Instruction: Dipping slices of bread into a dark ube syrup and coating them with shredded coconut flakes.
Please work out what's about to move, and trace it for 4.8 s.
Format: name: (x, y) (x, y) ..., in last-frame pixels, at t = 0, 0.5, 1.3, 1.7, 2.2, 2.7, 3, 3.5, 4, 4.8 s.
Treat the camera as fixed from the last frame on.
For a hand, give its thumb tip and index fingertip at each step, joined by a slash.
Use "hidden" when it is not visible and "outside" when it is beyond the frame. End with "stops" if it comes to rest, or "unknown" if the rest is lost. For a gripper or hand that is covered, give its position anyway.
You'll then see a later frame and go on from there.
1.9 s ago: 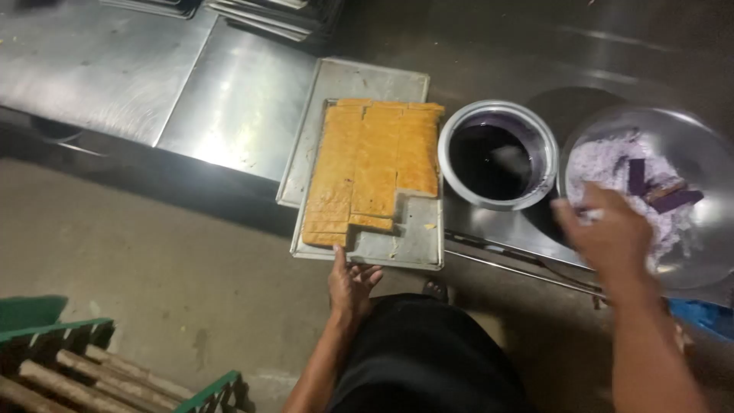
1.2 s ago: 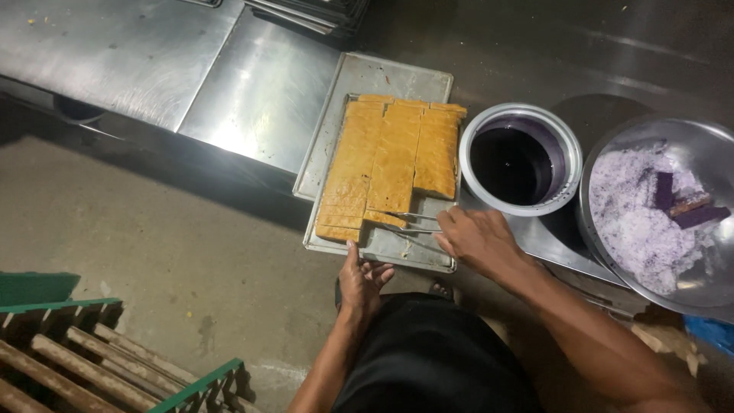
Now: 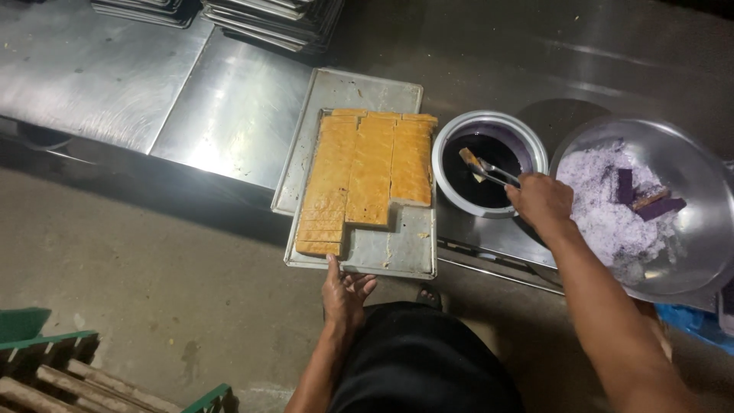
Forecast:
metal tongs: (498, 173) (496, 177) (504, 177) (517, 177) (515, 176) (519, 173) (520, 176) (531, 180) (639, 212) (400, 220)
bread slice: (473, 164) (479, 171) (475, 158) (485, 151) (487, 150) (492, 149) (493, 151) (507, 153) (613, 183) (598, 185)
right hand: (507, 189)/(521, 191) (506, 192)/(520, 197) (512, 192)/(525, 188) (522, 193)/(532, 192) (523, 194)/(533, 194) (528, 192)/(537, 193) (527, 194)/(539, 192) (536, 199)/(542, 200) (630, 218)/(652, 225) (423, 235)/(428, 215)

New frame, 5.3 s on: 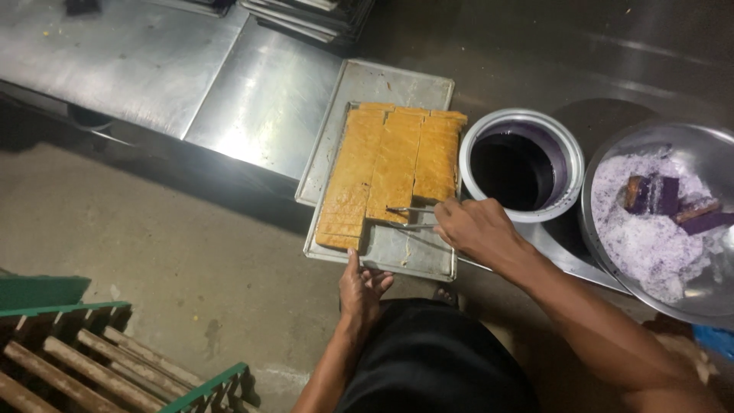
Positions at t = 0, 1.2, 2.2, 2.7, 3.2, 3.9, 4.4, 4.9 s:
metal tongs: (415, 218) (419, 224) (528, 174) (527, 175) (527, 176) (533, 179) (542, 182) (545, 174)
bread slice: (388, 216) (396, 221) (507, 158) (511, 166) (510, 166) (508, 159) (517, 157) (523, 151)
right hand: (439, 232)/(450, 217) (442, 237)/(454, 226) (537, 189)/(552, 195) (534, 192)/(549, 196) (536, 193)/(549, 200) (541, 197)/(554, 199) (553, 203)/(558, 209) (557, 198)/(561, 203)

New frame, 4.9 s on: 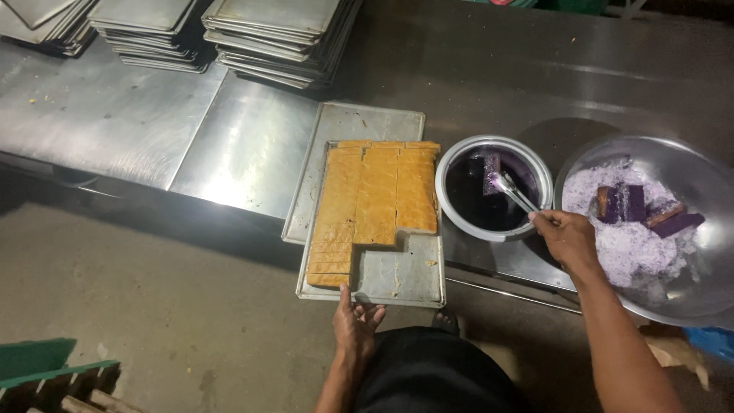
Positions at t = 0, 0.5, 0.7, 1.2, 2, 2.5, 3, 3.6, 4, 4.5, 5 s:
metal tongs: (516, 194) (517, 195) (518, 195) (515, 196) (617, 222) (406, 237) (394, 236) (396, 239) (391, 242) (489, 193) (502, 199)
bread slice: (491, 174) (493, 175) (493, 175) (492, 176) (590, 219) stops
bread slice: hidden hidden hidden hidden hidden (373, 234) (373, 234) (372, 239) (371, 242) (446, 178) (479, 189)
right hand: (530, 215)/(535, 219) (533, 216)/(539, 219) (533, 217)/(538, 219) (531, 217)/(536, 220) (618, 244)/(636, 251) (430, 254)/(435, 232) (421, 250)/(428, 230) (419, 245)/(430, 232) (417, 251)/(428, 234) (511, 211)/(520, 203) (508, 213)/(524, 216)

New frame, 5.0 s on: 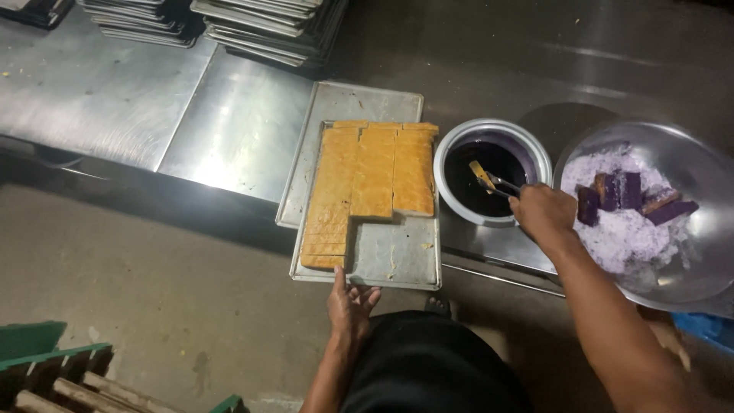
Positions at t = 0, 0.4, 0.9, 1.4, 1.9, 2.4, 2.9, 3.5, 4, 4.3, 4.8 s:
metal tongs: (505, 187) (504, 190) (503, 190) (502, 194) (524, 186) (526, 187) (528, 187) (528, 193) (545, 191) (620, 217) (578, 193)
bread slice: (482, 176) (486, 183) (490, 175) (494, 166) (497, 158) (499, 159) (501, 161) (502, 164) (524, 164) (605, 180) (583, 196)
right hand: (511, 201)/(526, 204) (512, 204)/(526, 205) (512, 205)/(526, 207) (509, 210)/(525, 214) (530, 201)/(540, 202) (531, 206)/(543, 203) (534, 207)/(545, 205) (534, 211)/(545, 208) (558, 217)/(568, 214) (624, 232)/(627, 234) (583, 215)/(600, 211)

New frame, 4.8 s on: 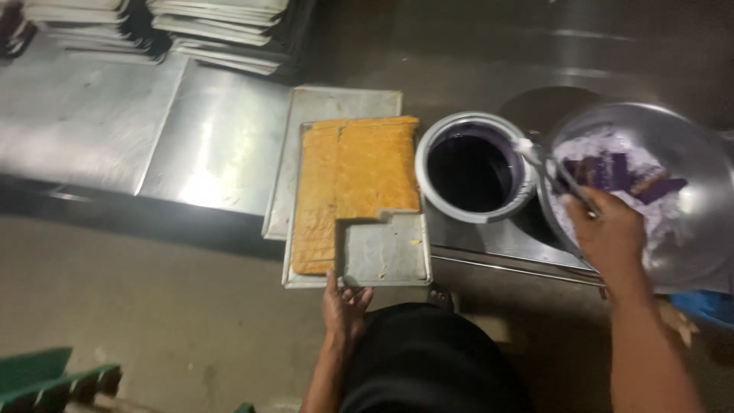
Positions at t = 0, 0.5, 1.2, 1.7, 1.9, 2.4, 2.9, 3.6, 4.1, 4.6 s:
metal tongs: (557, 177) (380, 214) (374, 212) (373, 212) (391, 205) (494, 173) (492, 182) (488, 182) (491, 182) (508, 182)
metal baking tray with sliced bread: (357, 202) (348, 205) (344, 210) (343, 208) (343, 208) (349, 205) stops
bread slice: hidden (353, 211) (349, 214) (350, 214) (345, 205) (465, 163) (471, 171) (471, 179) (462, 170) (477, 156)
right hand: (564, 198)/(581, 192) (406, 229)/(412, 206) (396, 218)/(405, 202) (392, 219)/(404, 207) (413, 216)/(419, 202) (508, 187)/(525, 189) (500, 195)/(516, 199) (497, 197)/(512, 201) (498, 196)/(512, 199) (517, 197)/(527, 194)

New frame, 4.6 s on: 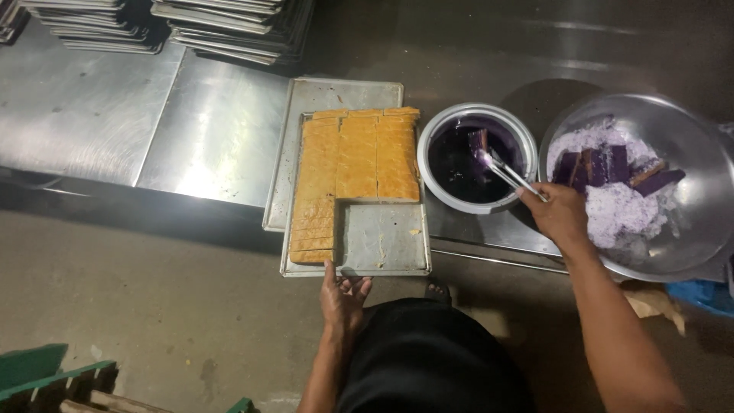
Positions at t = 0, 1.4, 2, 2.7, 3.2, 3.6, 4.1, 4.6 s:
metal tongs: (510, 176) (513, 175) (509, 179) (623, 202) (676, 227) (665, 237) (664, 228) (677, 207)
metal baking tray with sliced bread: (356, 193) (352, 171) stops
bread slice: (479, 149) (484, 147) (480, 151) (618, 162) (628, 216) stops
left hand: (325, 263)/(346, 271) (328, 238)/(345, 242) (328, 256)/(338, 259) (322, 264)/(331, 267) (376, 244)/(382, 247) (389, 249)/(393, 253) (384, 262)/(388, 263) (339, 271)/(342, 272)
right hand: (519, 191)/(529, 188) (520, 193)/(531, 189) (516, 197)/(527, 193) (638, 236)/(634, 236) (664, 249)/(690, 261) (661, 250)/(662, 274) (668, 241)/(643, 248) (657, 231)/(654, 240)

